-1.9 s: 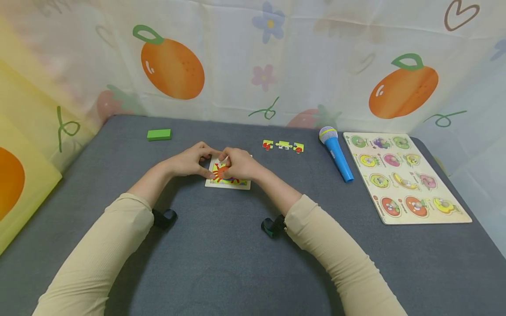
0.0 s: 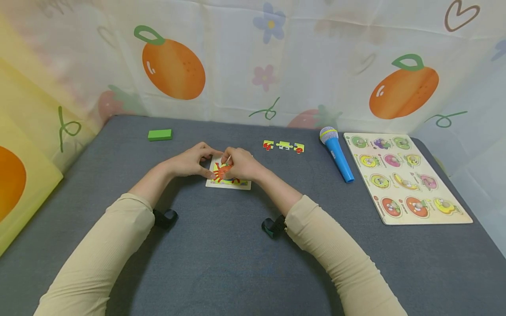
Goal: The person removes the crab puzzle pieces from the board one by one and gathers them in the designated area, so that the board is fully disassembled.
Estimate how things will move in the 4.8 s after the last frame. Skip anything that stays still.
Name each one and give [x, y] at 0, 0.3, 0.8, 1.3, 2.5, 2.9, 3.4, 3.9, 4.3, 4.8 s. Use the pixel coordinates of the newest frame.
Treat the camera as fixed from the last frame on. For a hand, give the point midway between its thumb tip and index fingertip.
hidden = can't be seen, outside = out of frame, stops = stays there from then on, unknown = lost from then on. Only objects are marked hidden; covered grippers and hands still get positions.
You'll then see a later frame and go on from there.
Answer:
yellow and red crab-leg jigsaw piece: [219, 170] [219, 170] [220, 169] [220, 168] [220, 167] [222, 164] [227, 158] [241, 151] [251, 149] [263, 151]
right hand: [219, 170] [219, 170] [219, 170] [219, 169] [219, 165] [219, 163] [225, 155] [238, 148] [249, 147] [260, 149]

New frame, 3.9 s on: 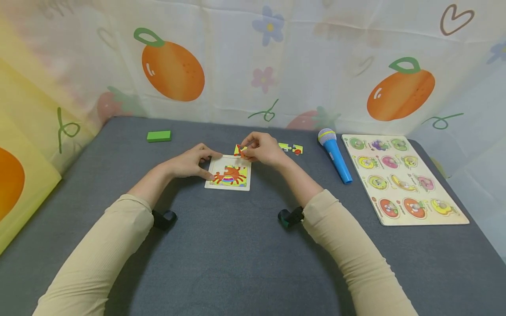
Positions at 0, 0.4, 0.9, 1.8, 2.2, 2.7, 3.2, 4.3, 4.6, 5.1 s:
yellow and red crab-leg jigsaw piece: [240, 152] [250, 150] [262, 152] [266, 156] [266, 156] [266, 156] [266, 157] hidden hidden [269, 157]
right hand: [237, 150] [248, 148] [258, 150] [264, 156] [264, 156] [264, 156] [265, 156] [245, 156] [237, 160] [227, 168]

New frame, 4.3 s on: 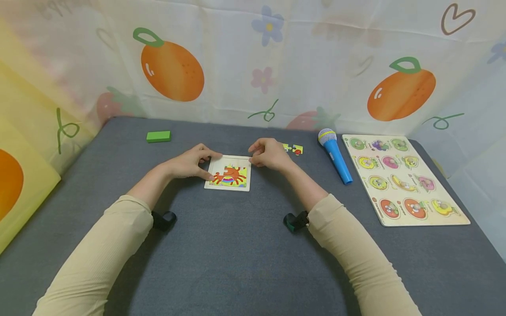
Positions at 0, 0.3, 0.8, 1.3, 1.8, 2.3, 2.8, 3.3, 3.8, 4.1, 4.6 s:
right hand: [245, 157] [236, 160] [226, 169] [227, 171] [227, 171] [227, 171] [227, 171] [227, 171] [227, 170] [227, 170] [227, 165]

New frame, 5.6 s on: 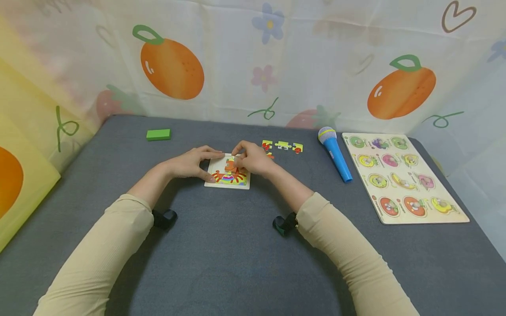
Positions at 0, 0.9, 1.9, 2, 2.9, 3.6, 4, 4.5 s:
orange crab-body jigsaw piece: [231, 165] [243, 159] [270, 152] [273, 152] [282, 158] stops
right hand: [229, 159] [240, 152] [268, 147] [270, 147] [280, 153] stops

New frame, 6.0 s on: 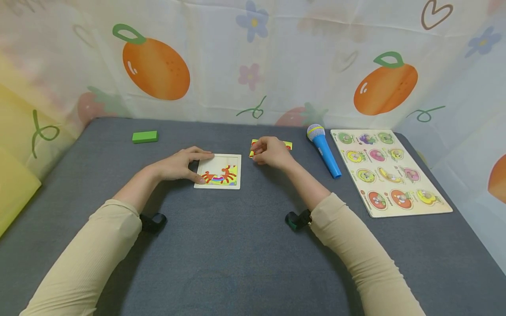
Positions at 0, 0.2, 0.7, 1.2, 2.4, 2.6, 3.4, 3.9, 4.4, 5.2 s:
right hand: [248, 155] [243, 157] [233, 162] [226, 168] [224, 172] [224, 172] [224, 172] [225, 172] [224, 172] [224, 166]

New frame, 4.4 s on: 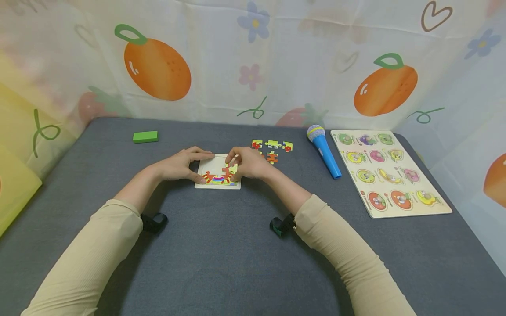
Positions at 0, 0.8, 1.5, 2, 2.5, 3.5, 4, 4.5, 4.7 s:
yellow and red crab-leg jigsaw piece: [231, 169] [230, 168] [244, 159] [263, 153] [280, 155] [288, 159] stops
right hand: [225, 172] [224, 166] [239, 155] [259, 149] [276, 150] [284, 155] stops

